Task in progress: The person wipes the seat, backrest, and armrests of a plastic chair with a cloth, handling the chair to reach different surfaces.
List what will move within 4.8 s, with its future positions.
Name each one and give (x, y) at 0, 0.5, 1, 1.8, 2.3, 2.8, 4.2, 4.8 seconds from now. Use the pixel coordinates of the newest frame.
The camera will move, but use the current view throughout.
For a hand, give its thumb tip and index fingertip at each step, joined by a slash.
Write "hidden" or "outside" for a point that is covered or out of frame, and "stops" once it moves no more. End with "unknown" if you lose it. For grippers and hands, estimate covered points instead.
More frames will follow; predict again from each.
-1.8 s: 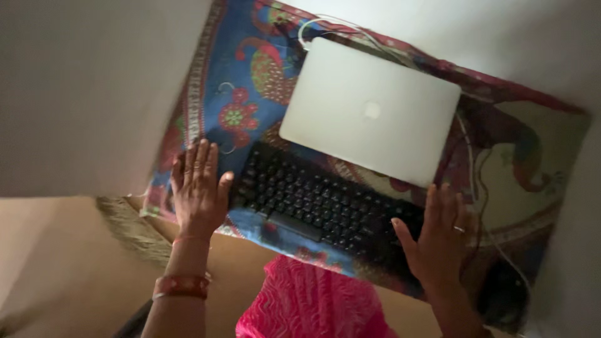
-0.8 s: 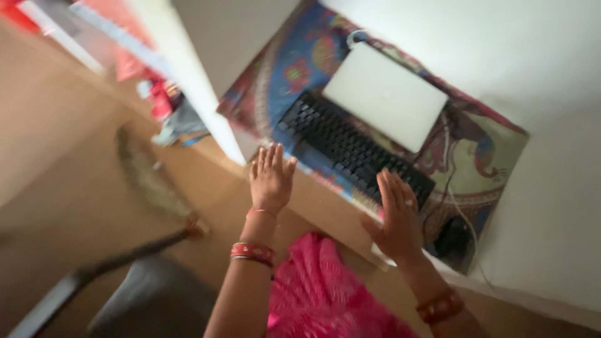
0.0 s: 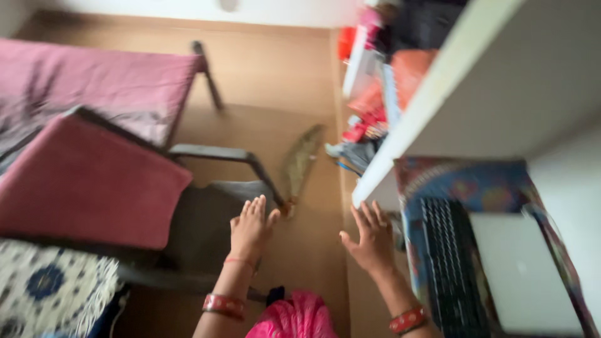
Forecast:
grey plastic armchair: (188, 225) (188, 225) (188, 225) (188, 225) (188, 225) (188, 225) (211, 253) (195, 273)
light blue cloth: hidden outside outside outside outside (13, 256) (128, 305) outside
pink towel: (94, 188) (94, 188) (94, 188) (94, 188) (94, 188) (94, 188) (125, 272) (116, 296)
left hand: (276, 214)/(260, 198) (169, 299)/(160, 291) outside outside outside (22, 264)/(28, 245) (87, 323)/outside outside
right hand: (343, 233)/(354, 205) (260, 269)/(257, 264) outside/(136, 334) outside (51, 314)/(47, 295) (36, 260)/(56, 248) (134, 277)/(140, 275) (129, 326)/(133, 323)

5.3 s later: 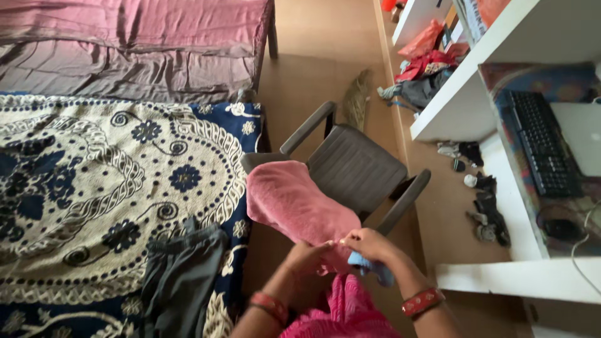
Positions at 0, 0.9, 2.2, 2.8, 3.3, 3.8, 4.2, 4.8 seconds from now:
light blue cloth: (371, 267) (364, 273) (316, 296) (265, 266) (272, 262) (277, 255) (280, 236) (292, 209)
pink towel: (300, 208) (298, 212) (266, 202) (191, 281) (192, 269) (174, 281) stops
left hand: (330, 241)/(325, 247) (270, 177)/(252, 164) (210, 226)/(220, 206) outside outside (274, 241)/(268, 235) (283, 205)/(288, 199) (289, 178)/(290, 171)
right hand: (342, 242)/(346, 244) (347, 228)/(353, 237) (308, 232)/(295, 234) (214, 252)/(210, 246) (235, 234)/(242, 225) (277, 195)/(270, 195) (293, 225)/(287, 198) (299, 176)/(305, 174)

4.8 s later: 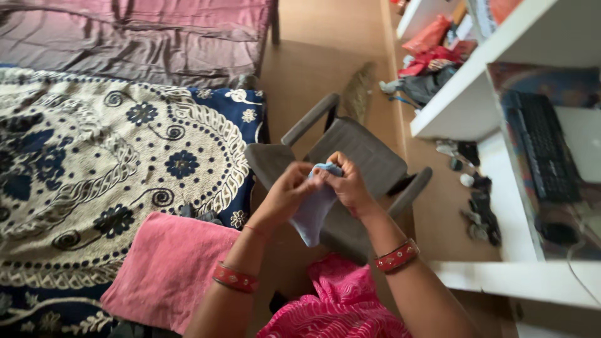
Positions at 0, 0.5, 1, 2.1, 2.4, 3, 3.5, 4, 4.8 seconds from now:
grey plastic armchair: (362, 183) (362, 183) (362, 183) (362, 183) (362, 183) (362, 183) (362, 183) (362, 183) (390, 189)
light blue cloth: (315, 207) (289, 157) (281, 182) (302, 178) (366, 219) (344, 216) (438, 254) (432, 243) (406, 232)
left hand: (311, 174)/(312, 166) (286, 163)/(287, 158) (305, 207)/(298, 188) (314, 194)/(312, 192) (387, 237)/(377, 228) (358, 229)/(354, 227) (443, 264)/(452, 254) (445, 254)/(446, 252) (406, 240)/(409, 234)
right hand: (320, 171)/(326, 169) (314, 153)/(311, 147) (309, 234)/(309, 179) (355, 241)/(373, 192) (398, 260)/(428, 210) (424, 236)/(452, 226) (471, 288)/(465, 270) (492, 272)/(502, 284) (468, 257)/(477, 263)

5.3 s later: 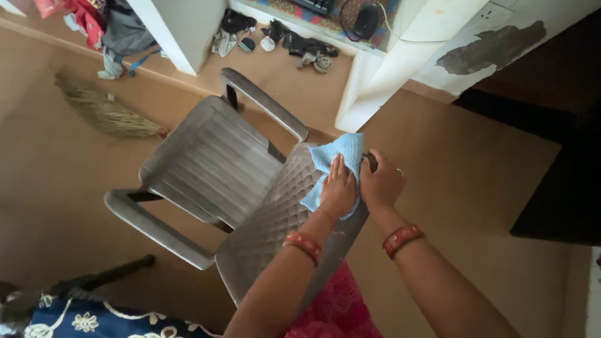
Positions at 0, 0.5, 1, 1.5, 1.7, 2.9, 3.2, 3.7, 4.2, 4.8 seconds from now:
grey plastic armchair: (258, 197) (259, 193) (267, 200) (274, 199) (274, 194) (284, 196) (283, 192) (286, 193) (283, 193) (280, 195)
light blue cloth: (336, 169) (247, 277) (324, 250) (318, 269) (334, 227) (332, 162) (332, 213) (325, 143) (320, 146) (313, 148)
left hand: (352, 187)/(349, 180) (263, 283)/(262, 285) (347, 273)/(328, 246) (339, 276)/(333, 264) (348, 240)/(343, 227) (353, 174)/(350, 167) (345, 221)/(343, 208) (344, 149)/(339, 143) (342, 166)/(339, 157) (336, 154)/(332, 145)
right hand: (365, 162)/(373, 152) (360, 157)/(366, 149) (355, 139)/(361, 125) (366, 163)/(365, 151) (359, 198)/(390, 166) (361, 170)/(360, 145) (362, 172)/(362, 147) (364, 168)/(363, 146) (365, 167)/(363, 145) (369, 170)/(367, 146)

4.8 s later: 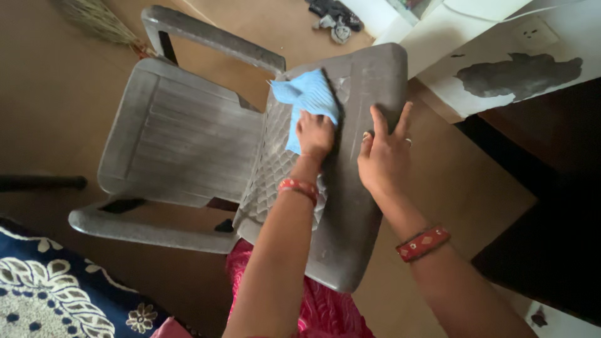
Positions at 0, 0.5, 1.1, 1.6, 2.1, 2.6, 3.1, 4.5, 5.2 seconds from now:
grey plastic armchair: (254, 155) (254, 151) (248, 159) (249, 153) (250, 154) (244, 164) (243, 155) (278, 104) (278, 104)
light blue cloth: (308, 105) (279, 178) (280, 163) (298, 182) (257, 207) (160, 220) (120, 210) (301, 103) (306, 106)
left hand: (332, 119)/(330, 109) (296, 194)/(293, 187) (296, 179)/(298, 174) (323, 197)/(308, 190) (264, 234)/(263, 223) (169, 247)/(169, 228) (139, 220)/(136, 218) (325, 124)/(310, 111) (323, 133)/(320, 118)
right hand: (368, 138)/(376, 107) (365, 133)/(372, 106) (350, 141)/(356, 111) (343, 142)/(354, 107) (329, 140)/(342, 101) (215, 284)/(214, 228) (231, 253)/(214, 224) (267, 185)/(286, 162) (262, 170)/(283, 152)

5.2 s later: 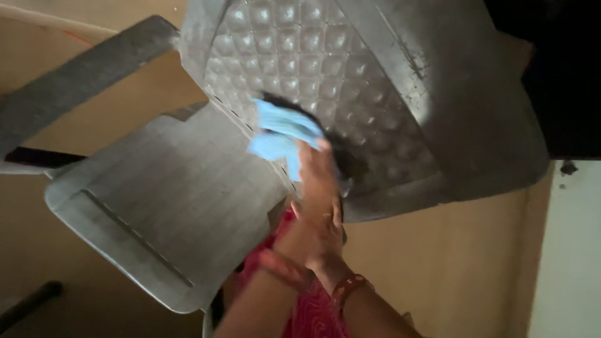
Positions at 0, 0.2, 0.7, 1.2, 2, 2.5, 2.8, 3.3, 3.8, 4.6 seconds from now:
light blue cloth: (285, 136) (277, 118) (273, 154) (277, 148) (259, 128) (261, 136) (262, 135) (266, 137) (299, 105) (244, 37)
left hand: (326, 156)/(309, 139) (315, 138)/(308, 121) (299, 146)/(289, 129) (310, 163)/(302, 145) (278, 147)/(265, 131) (286, 156)/(268, 137) (278, 151)/(263, 133) (283, 155)/(268, 136) (355, 132)/(335, 104) (322, 53)/(278, 28)
right hand: (288, 236)/(296, 202) (283, 237)/(310, 202) (293, 231)/(305, 223) (296, 252)/(298, 211) (302, 233)/(297, 216) (302, 234)/(298, 216) (303, 233)/(297, 215) (305, 234)/(297, 212) (305, 240)/(303, 215) (304, 251)/(297, 218)

